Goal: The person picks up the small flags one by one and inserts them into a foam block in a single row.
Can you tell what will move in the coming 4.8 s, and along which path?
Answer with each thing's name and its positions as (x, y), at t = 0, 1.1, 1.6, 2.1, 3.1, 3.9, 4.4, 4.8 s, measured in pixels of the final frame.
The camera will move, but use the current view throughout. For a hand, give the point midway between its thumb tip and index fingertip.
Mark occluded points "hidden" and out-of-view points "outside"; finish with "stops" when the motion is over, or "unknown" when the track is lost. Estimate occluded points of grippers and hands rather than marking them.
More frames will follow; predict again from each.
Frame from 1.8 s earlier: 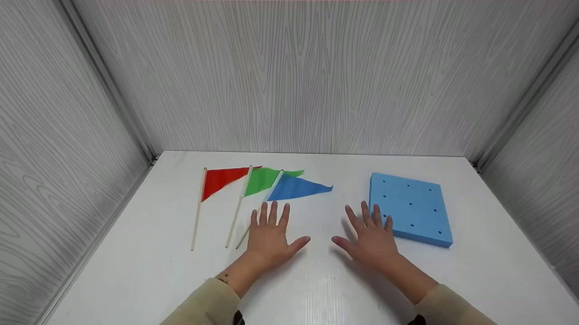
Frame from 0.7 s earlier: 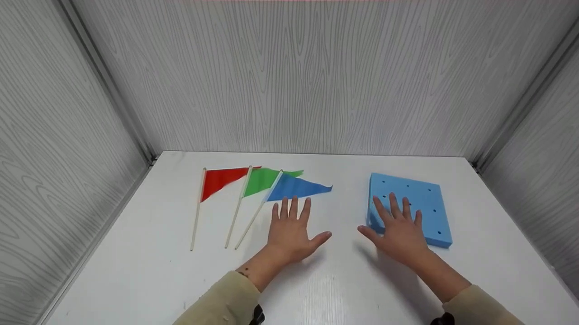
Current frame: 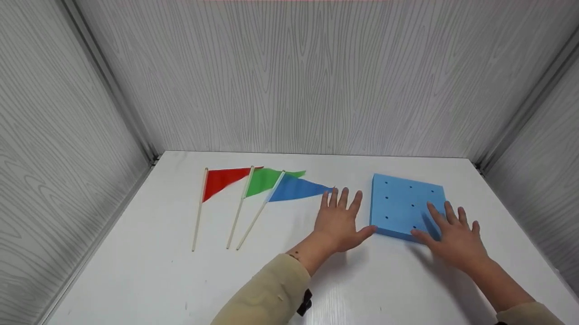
blue foam block with holes: (412, 209) (410, 208) (396, 210) (372, 210) (336, 212) (324, 214) stops
left hand: (364, 205) (386, 229) (372, 231) (349, 235) (313, 238) (302, 241) unknown

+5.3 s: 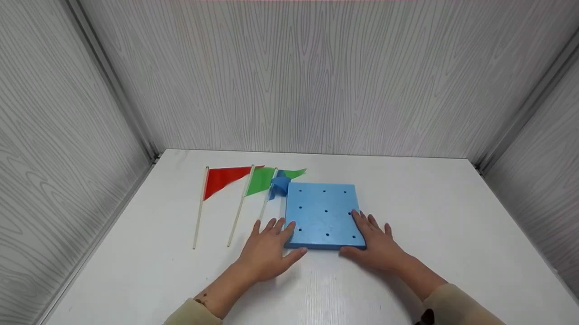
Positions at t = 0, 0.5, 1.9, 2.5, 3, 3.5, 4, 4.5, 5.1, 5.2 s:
small red flag: (213, 184) (213, 184) (213, 184) (213, 183) (216, 181) (214, 180) (212, 178) (223, 168) (258, 134) (266, 133)
left hand: (296, 232) (259, 202) (199, 213) (203, 217) (201, 217) (200, 216) (195, 208) (206, 197) (242, 182) (249, 179)

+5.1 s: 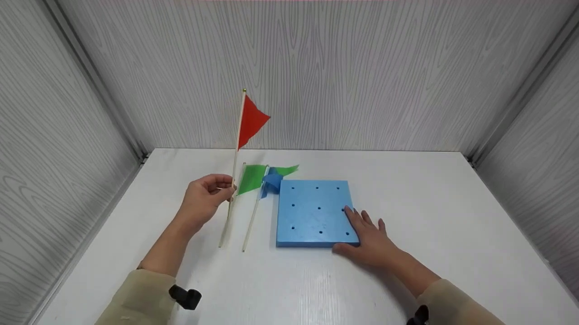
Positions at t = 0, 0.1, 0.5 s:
small red flag: (246, 132) (254, 130) (281, 104)
left hand: (231, 182) (239, 178) (269, 173)

